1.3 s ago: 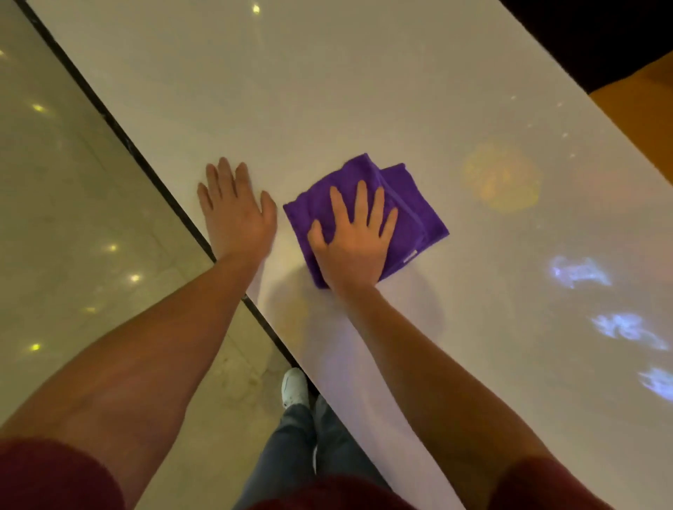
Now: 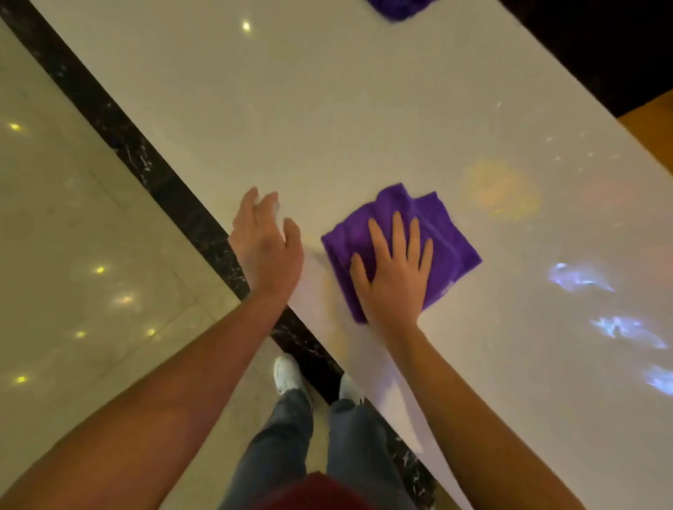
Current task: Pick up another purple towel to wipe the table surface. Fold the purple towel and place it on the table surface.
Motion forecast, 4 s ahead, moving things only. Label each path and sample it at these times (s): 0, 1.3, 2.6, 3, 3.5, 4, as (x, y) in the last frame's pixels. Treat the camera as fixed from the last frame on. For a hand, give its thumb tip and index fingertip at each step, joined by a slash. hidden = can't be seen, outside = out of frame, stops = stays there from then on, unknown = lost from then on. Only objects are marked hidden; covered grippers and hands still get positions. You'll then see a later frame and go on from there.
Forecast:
purple towel: (400, 250) (358, 183) (295, 59) outside outside outside
left hand: (284, 223)/(271, 198) (231, 129)/(213, 103) (249, 31)/(246, 59) outside outside outside
right hand: (360, 253)/(377, 224) (320, 191)/(334, 160) (296, 35)/(327, 10) outside outside outside

